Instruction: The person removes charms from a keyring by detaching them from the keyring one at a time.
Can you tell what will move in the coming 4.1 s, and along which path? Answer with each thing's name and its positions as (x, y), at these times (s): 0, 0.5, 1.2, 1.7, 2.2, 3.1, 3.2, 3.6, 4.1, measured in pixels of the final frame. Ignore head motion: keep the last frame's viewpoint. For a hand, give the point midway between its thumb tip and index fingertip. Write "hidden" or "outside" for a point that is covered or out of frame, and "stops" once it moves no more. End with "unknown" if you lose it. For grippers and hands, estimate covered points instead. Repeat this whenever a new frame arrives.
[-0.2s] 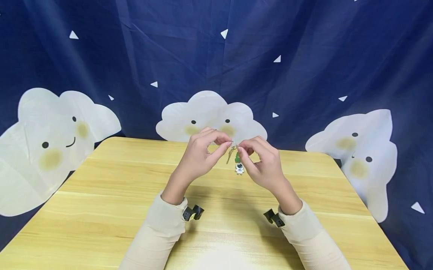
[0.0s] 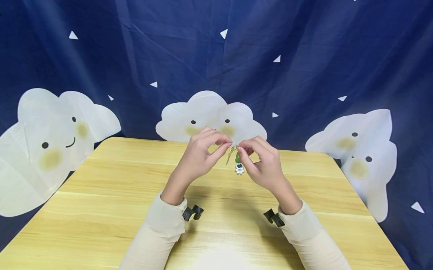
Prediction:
metal key on a small ring: (229, 154) (229, 155) (228, 157) (226, 155) (221, 166) (218, 177) (218, 176) (219, 172) (221, 169)
left hand: (229, 144) (229, 145) (229, 146) (225, 145) (221, 159) (215, 169) (216, 168) (212, 165) (211, 163)
right hand: (239, 148) (236, 149) (236, 149) (236, 148) (229, 159) (226, 164) stops

